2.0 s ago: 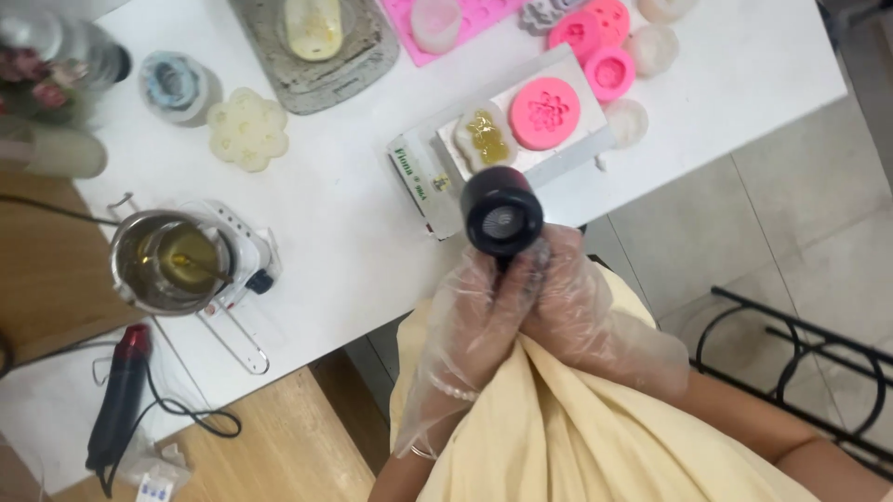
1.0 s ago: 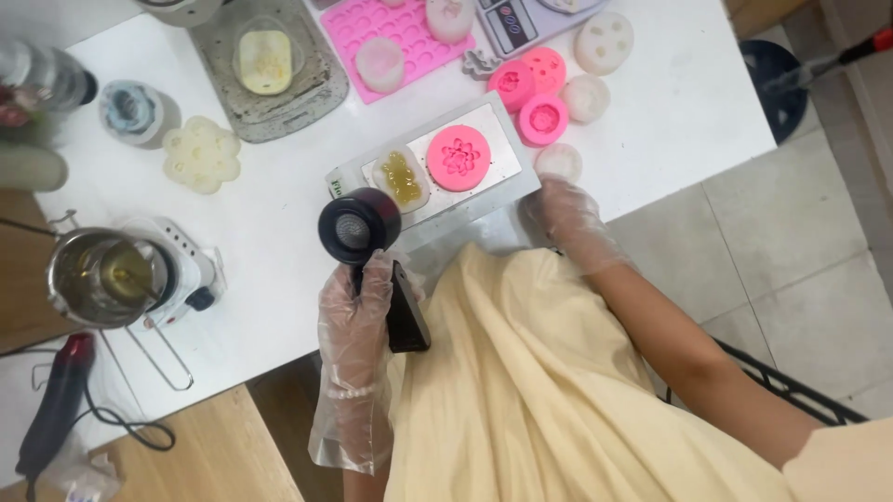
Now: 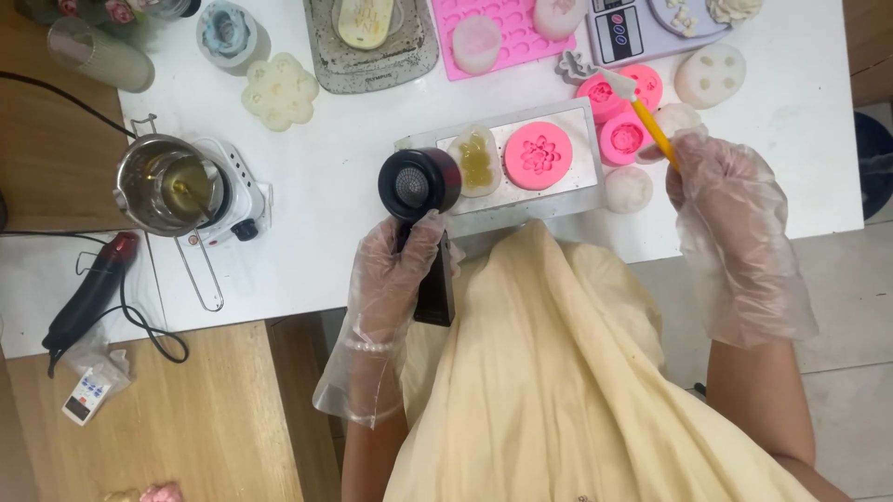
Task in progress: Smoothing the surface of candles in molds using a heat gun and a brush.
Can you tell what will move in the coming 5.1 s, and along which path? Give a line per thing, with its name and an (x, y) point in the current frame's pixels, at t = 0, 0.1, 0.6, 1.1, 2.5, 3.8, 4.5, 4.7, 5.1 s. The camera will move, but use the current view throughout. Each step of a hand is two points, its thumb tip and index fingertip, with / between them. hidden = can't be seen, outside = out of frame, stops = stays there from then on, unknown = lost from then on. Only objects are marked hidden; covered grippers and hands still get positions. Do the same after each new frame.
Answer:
black handheld blower (heat gun): (419, 199) (417, 202) (408, 196) (430, 177) (472, 169) stops
yellow-handled brush tool: (645, 117) (629, 117) (536, 125) (567, 189) (525, 206) (521, 191) (532, 208) stops
left hand: (435, 222)/(442, 219) (434, 224)/(441, 220) (423, 223)/(434, 216) (447, 201)/(451, 203) (477, 202)/(478, 209) stops
right hand: (681, 136)/(650, 154) (667, 131)/(644, 151) (582, 139)/(575, 136) (595, 218)/(589, 218) (527, 251)/(536, 225) (524, 230)/(533, 205) (542, 253)/(548, 226) stops

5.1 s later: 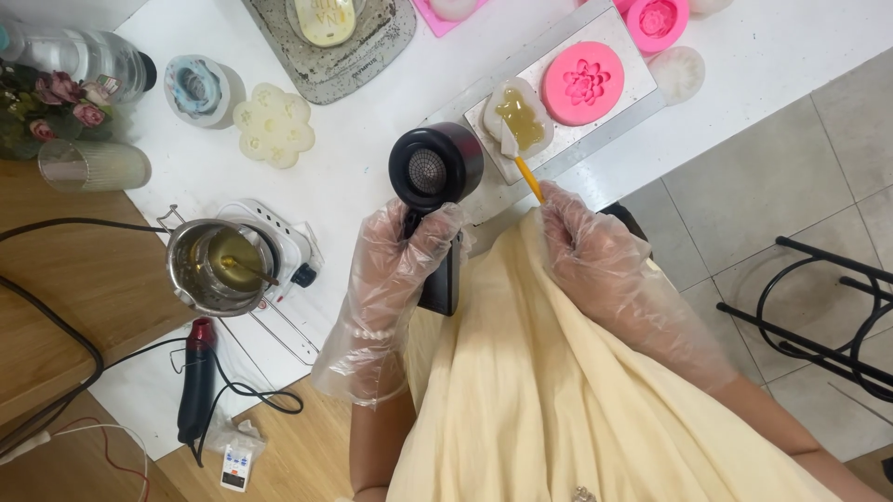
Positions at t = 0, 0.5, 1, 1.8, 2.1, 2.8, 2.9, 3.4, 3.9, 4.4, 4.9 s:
black handheld blower (heat gun): (434, 181) (435, 180) (433, 180) (433, 182) (435, 182) (436, 182) (437, 184) (402, 203) (362, 244) (362, 254) (364, 269)
yellow-handled brush tool: (525, 170) (523, 166) (523, 171) (525, 168) (526, 172) (527, 170) (522, 169) (482, 245) (468, 245) (478, 216) (481, 218)
left hand: (452, 214)/(457, 219) (453, 214)/(458, 219) (452, 212)/(457, 216) (451, 213)/(457, 211) (454, 212)/(457, 214) (456, 215)/(458, 214) (456, 215)/(459, 216) (422, 232)/(427, 227) (385, 270)/(391, 259) (384, 282)/(392, 269) (386, 294)/(394, 282)
right hand: (548, 223)/(548, 188) (545, 217)/(541, 181) (546, 220)/(544, 184) (548, 219)/(544, 178) (546, 222)/(543, 184) (548, 215)/(545, 184) (542, 211)/(540, 181) (512, 253)/(510, 241) (488, 244)/(493, 235) (500, 219)/(504, 213) (504, 222)/(507, 217)

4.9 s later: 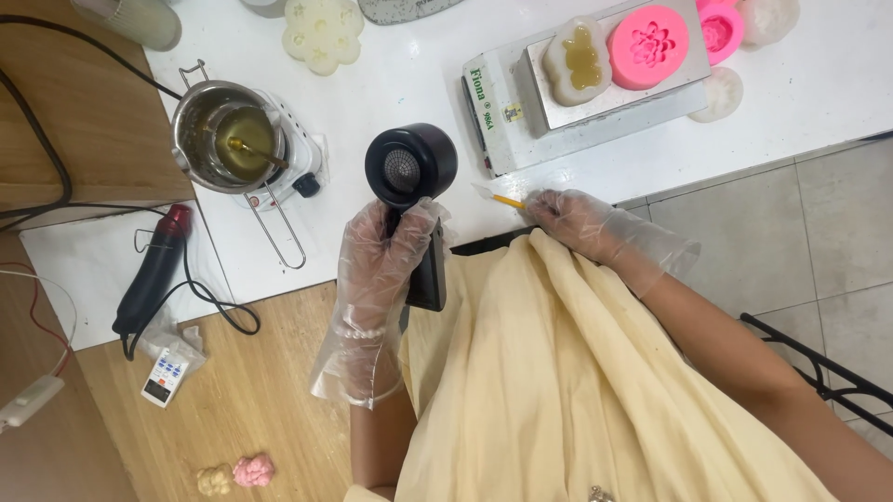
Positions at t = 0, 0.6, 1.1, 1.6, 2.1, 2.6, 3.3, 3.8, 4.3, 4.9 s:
black handheld blower (heat gun): (409, 180) (403, 183) (388, 189) (371, 192) (368, 191) (396, 182) (597, 27) (539, 12) (523, 38) (574, 60)
yellow-handled brush tool: (508, 201) (478, 204) (480, 201) (459, 187) (468, 178) hidden hidden hidden hidden hidden
left hand: (426, 210)/(431, 207) (419, 213)/(424, 205) (405, 216)/(411, 207) (391, 219)/(398, 212) (387, 220)/(393, 210) (414, 215)/(424, 203) (604, 55)/(625, 52) (544, 83)/(568, 47) (539, 78)/(532, 127) (602, 98)/(618, 94)
right hand: (531, 209)/(532, 209) (498, 208)/(503, 218) (511, 220)/(507, 219) (479, 205)/(490, 207) (491, 207)/(493, 187) (440, 190)/(442, 185) (394, 173)/(404, 168) (188, 160)/(195, 157) (451, 206)/(452, 199) (641, 184)/(634, 157)

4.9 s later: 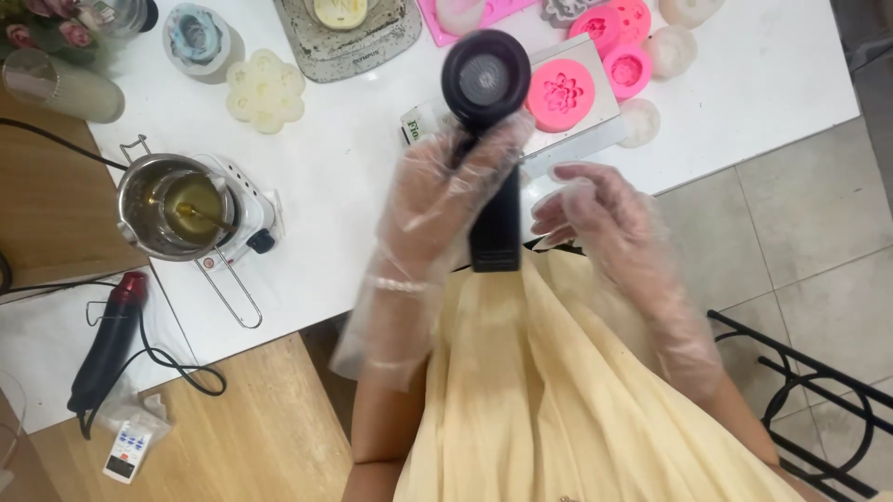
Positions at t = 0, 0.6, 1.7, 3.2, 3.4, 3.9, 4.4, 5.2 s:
black handheld blower (heat gun): (486, 100) (593, 132) (635, 210) (644, 87) (640, 82) (642, 54) (637, 34) (631, 42)
left hand: (513, 133)/(528, 128) (633, 193)/(638, 178) (518, 195)/(452, 121) (446, 107)/(446, 55) (451, 113)/(453, 71) (424, 106)/(433, 65) (352, 197)/(389, 162) (314, 283)/(354, 240)
right hand: (560, 205)/(552, 180) (584, 204)/(614, 158) (611, 250)/(636, 214) (661, 167)/(669, 128) (661, 164)/(670, 122) (671, 128)/(685, 64) (662, 105)/(653, 34) (671, 101)/(677, 58)

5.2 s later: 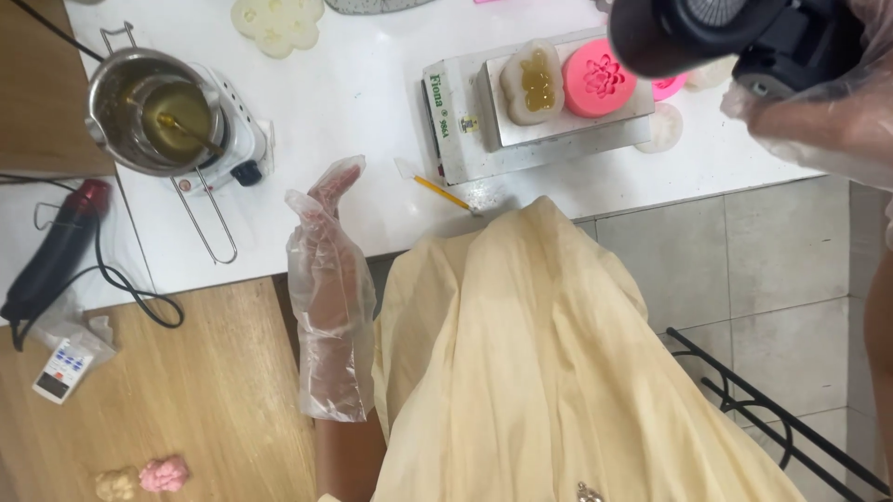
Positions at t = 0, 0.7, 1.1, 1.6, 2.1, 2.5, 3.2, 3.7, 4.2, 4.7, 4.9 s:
black handheld blower (heat gun): (705, 31) outside outside outside (743, 22) (741, 35) (644, 179) (631, 203) (614, 202) (608, 199) (610, 178)
left hand: (304, 210)/(355, 176) (302, 247)/(347, 206) (310, 243)/(356, 206) (351, 207)/(373, 193) (580, 156)/(513, 32) (578, 133)/(535, 35) (577, 124)/(528, 42) (578, 117)/(522, 46) stops
right hand: (727, 106)/(748, 60) (750, 34)/outside (754, 65)/outside (758, 95)/(799, 39) (745, 124)/(778, 62) (733, 142)/(764, 76) (626, 225)/(658, 183) (612, 240)/(640, 203) (608, 241)/(620, 207) (609, 237)/(612, 196) (610, 226)/(631, 183)

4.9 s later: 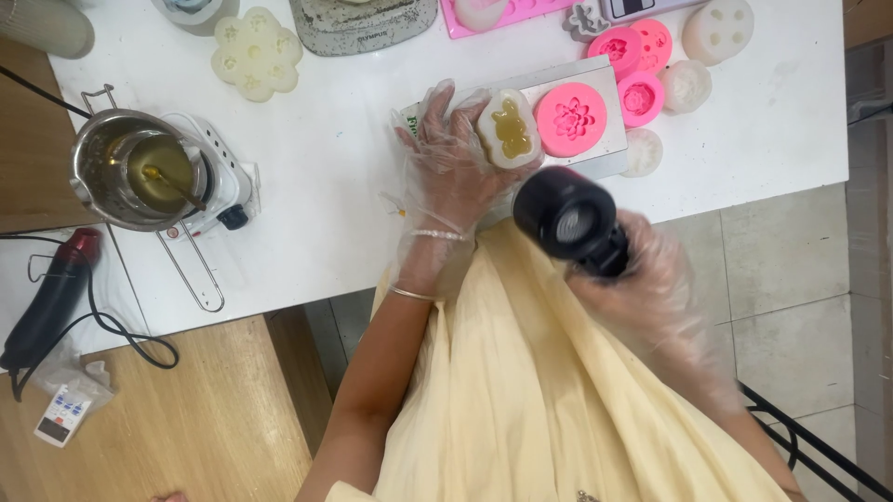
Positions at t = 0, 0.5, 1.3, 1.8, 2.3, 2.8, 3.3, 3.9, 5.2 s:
black handheld blower (heat gun): (569, 219) (618, 75) (577, 43) (588, 19) (598, 31) (600, 39) (594, 43) (583, 60) (586, 89)
right hand: (574, 264)/(590, 223) (649, 146)/(655, 93) (640, 89)/(635, 51) (671, 55)/(668, 37) (669, 74)/(673, 50) (663, 78)/(671, 47) (658, 81)/(671, 43) (625, 107)/(621, 31) (626, 144)/(618, 86)

